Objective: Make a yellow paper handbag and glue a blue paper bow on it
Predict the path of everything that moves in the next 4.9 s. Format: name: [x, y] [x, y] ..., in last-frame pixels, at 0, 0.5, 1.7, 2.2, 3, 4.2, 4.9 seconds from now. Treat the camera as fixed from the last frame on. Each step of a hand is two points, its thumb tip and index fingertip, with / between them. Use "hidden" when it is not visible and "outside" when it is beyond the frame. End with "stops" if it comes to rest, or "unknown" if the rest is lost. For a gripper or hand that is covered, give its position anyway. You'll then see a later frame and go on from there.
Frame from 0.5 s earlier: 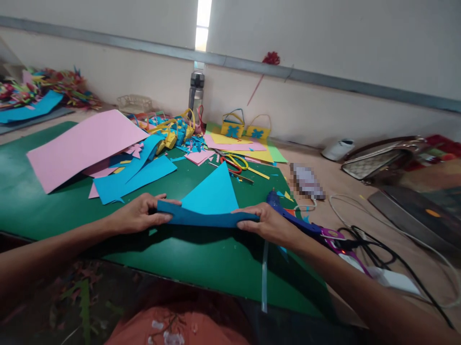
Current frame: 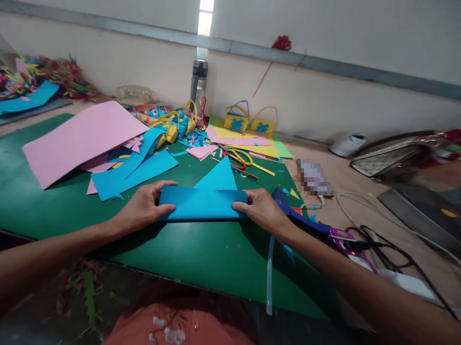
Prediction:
left hand: [177, 204]/[177, 185] [177, 198]/[180, 183] [173, 206]/[176, 208] stops

